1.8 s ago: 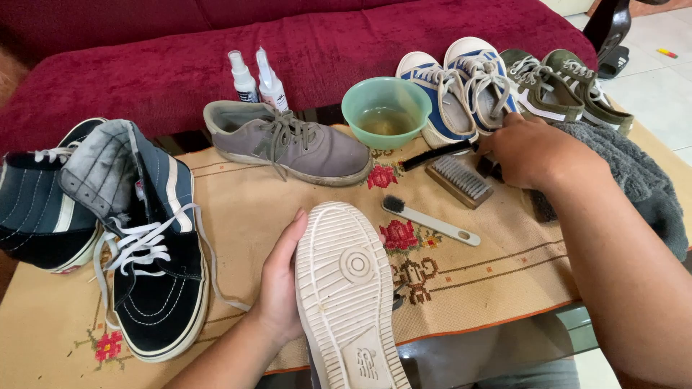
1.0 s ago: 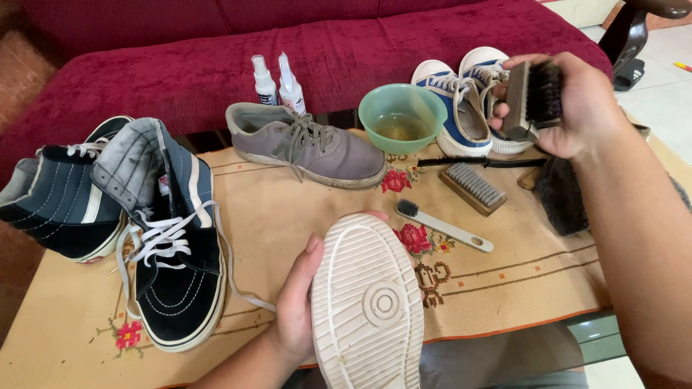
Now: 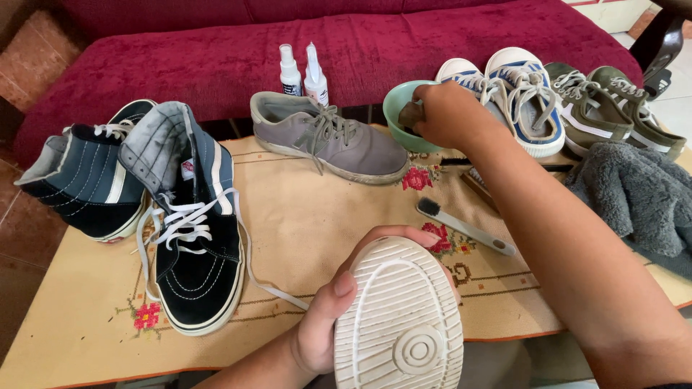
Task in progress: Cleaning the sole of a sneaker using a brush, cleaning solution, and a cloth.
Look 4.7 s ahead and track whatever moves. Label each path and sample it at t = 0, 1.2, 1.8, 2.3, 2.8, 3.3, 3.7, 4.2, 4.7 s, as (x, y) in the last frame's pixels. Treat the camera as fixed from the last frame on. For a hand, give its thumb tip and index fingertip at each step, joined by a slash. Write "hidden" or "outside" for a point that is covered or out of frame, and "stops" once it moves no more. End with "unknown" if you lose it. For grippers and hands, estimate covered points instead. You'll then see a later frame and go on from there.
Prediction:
sneaker with white ribbed sole: (399, 327) (396, 321) (396, 321) (395, 322) (394, 320) (393, 318) (393, 315) stops
wooden brush with black bristles: (412, 116) (418, 116) (435, 109) (430, 71) (434, 97) (427, 103) (422, 125) (435, 110) (428, 193)
left hand: (354, 281)/(431, 244) (349, 268)/(422, 239) (351, 257)/(423, 233) (352, 255)/(423, 233) (350, 252)/(417, 229) (353, 251)/(420, 230) (351, 245)/(415, 227) (351, 241)/(414, 228) (349, 232)/(404, 235)
right hand: (423, 122)/(419, 101) (422, 132)/(412, 103) (435, 117)/(430, 93) (426, 85)/(444, 36) (431, 103)/(425, 73) (431, 108)/(423, 85) (421, 133)/(415, 108) (438, 120)/(433, 87) (458, 199)/(440, 153)

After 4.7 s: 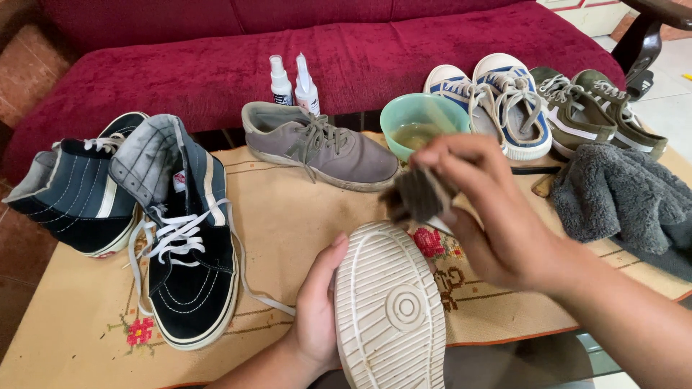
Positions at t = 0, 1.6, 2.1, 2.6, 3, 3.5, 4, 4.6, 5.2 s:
sneaker with white ribbed sole: (389, 316) (368, 307) (371, 311) (398, 326) (397, 333) (372, 332) (371, 316) (401, 332) (394, 299)
wooden brush with black bristles: (417, 196) (390, 323) (403, 308) (405, 260) (406, 265) (389, 324) (391, 335) (398, 261) hidden
left hand: (343, 236)/(397, 238) (366, 245)/(387, 270) (378, 265)/(378, 277) (373, 257)/(410, 252) (369, 253)/(413, 254) (363, 246)/(393, 259) (367, 249)/(400, 262) (365, 249)/(401, 250) (369, 254)/(400, 268)
right hand: (447, 201)/(428, 156) (390, 344)/(362, 329) (390, 338)/(374, 317) (404, 305)/(374, 288) (392, 305)/(372, 284) (377, 340)/(363, 324) (381, 350)/(366, 341) (388, 287)/(365, 269) (403, 380)/(374, 369)

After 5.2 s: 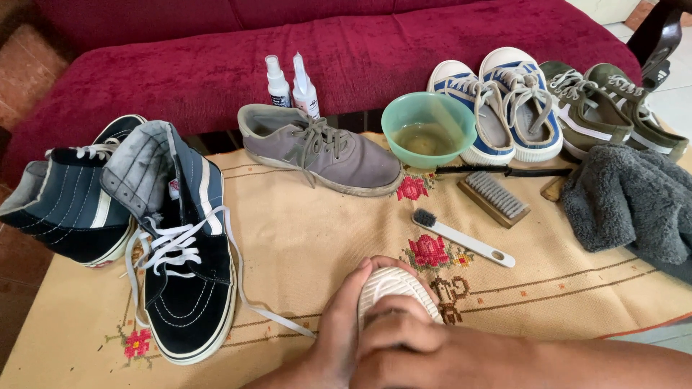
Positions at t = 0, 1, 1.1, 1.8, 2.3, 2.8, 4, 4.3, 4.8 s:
sneaker with white ribbed sole: (396, 308) (403, 361) (406, 355) (389, 369) (412, 349) (402, 365) (379, 370) (378, 299) (368, 331)
wooden brush with black bristles: hidden (397, 307) (401, 290) (396, 330) (407, 275) (393, 312) (394, 344) (389, 379) (399, 352)
left hand: (370, 261)/(402, 275) (385, 281)/(417, 269) (378, 275)/(403, 268) (391, 274)/(405, 279) (397, 277)/(411, 269) (389, 281)/(407, 272) (376, 263)/(406, 275) (375, 265)/(396, 278) (377, 261)/(389, 281)
right hand: outside/(373, 388) (398, 359)/(366, 333) (387, 329)/(363, 302) (383, 360)/(363, 339) (394, 317)/(373, 295) (379, 337)/(363, 316) (388, 374)/(366, 351) outside/(367, 386) outside/(373, 383)

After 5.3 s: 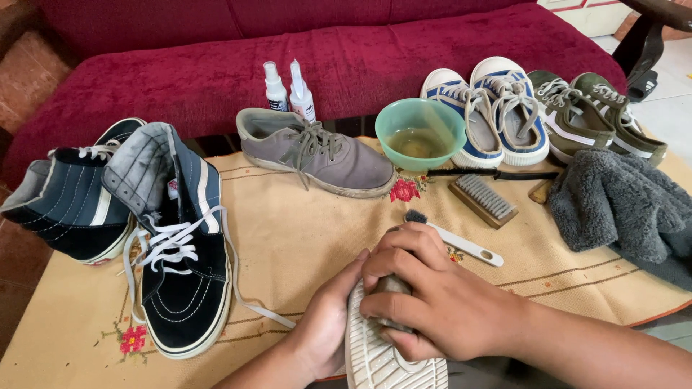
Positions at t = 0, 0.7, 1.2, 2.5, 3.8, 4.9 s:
sneaker with white ribbed sole: (389, 351) (384, 339) (371, 338) (368, 331) (366, 334) (351, 327)
wooden brush with black bristles: (394, 300) (401, 285) (400, 316) (406, 301) (400, 299) (385, 336)
left hand: (369, 253)/(407, 264) (364, 255)/(381, 264) (353, 255)/(374, 265) (339, 249)/(364, 260) (337, 253)/(364, 263) (330, 254)/(354, 260)
right hand: (382, 332)/(365, 307) (387, 321)/(373, 301) (388, 345)/(375, 330) (392, 326)/(376, 315) (390, 332)/(367, 317) (363, 351)/(357, 333)

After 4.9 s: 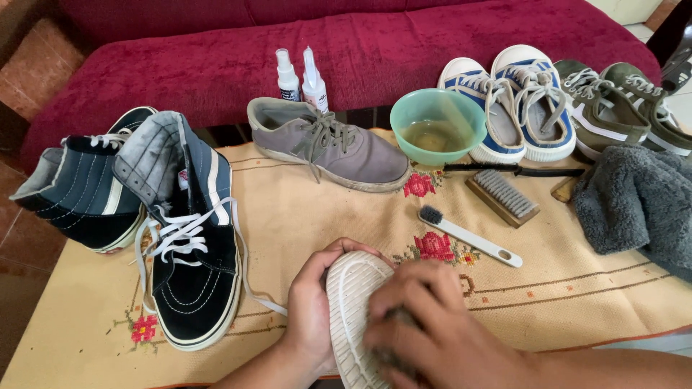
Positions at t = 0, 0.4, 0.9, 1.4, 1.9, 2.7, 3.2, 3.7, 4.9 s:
sneaker with white ribbed sole: (362, 324) (373, 330) (370, 331) (373, 333) (371, 334) (370, 320) (362, 322) (359, 324) (364, 335)
wooden brush with black bristles: (398, 337) (416, 301) (415, 326) (418, 307) (414, 309) (403, 357) (397, 355) (400, 351) (402, 315)
left hand: (342, 250)/(366, 256) (342, 254)/(374, 259) (341, 254)/(376, 263) (340, 257)/(375, 261) (340, 256)/(376, 262) (335, 247)/(369, 262) (325, 239)/(364, 258) (331, 241)/(358, 255) (336, 250)/(353, 252)
right hand: (375, 351)/(369, 332) (395, 332)/(382, 312) (399, 351)/(383, 336) (401, 339)/(383, 322) (402, 355)/(380, 329) outside/(369, 387) (376, 378)/(368, 358) (385, 363)/(376, 341) (393, 329)/(377, 312)

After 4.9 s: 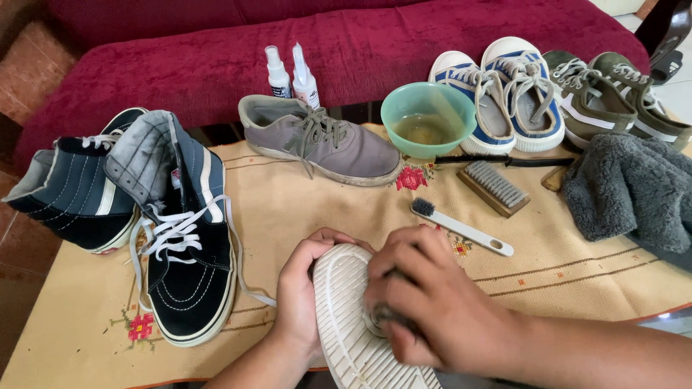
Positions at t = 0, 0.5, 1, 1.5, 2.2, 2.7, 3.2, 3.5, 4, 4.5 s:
sneaker with white ribbed sole: (359, 326) (348, 317) (350, 319) (368, 327) (370, 335) (373, 333) (377, 309) (382, 316) (384, 320) (381, 324)
wooden brush with black bristles: (394, 304) (390, 326) (396, 330) (404, 301) (400, 313) (392, 298) (419, 252) (409, 268) (404, 271) (403, 301)
left hand: (329, 244)/(347, 245) (335, 247)/(354, 248) (340, 246)/(356, 248) (339, 249)/(355, 250) (346, 243)/(368, 247) (349, 294)/(365, 252) (363, 254)/(369, 219) (370, 235)/(385, 221) (373, 237)/(389, 226) (374, 237)/(393, 231)
right hand: (385, 318)/(370, 302) (391, 380)/(365, 359) (385, 374)/(370, 355) (397, 337)/(382, 326) (383, 357)/(367, 328) (388, 326)/(369, 288) (414, 285)/(395, 228) (399, 295)/(378, 252) (398, 307)/(379, 274) (400, 327)/(376, 303)

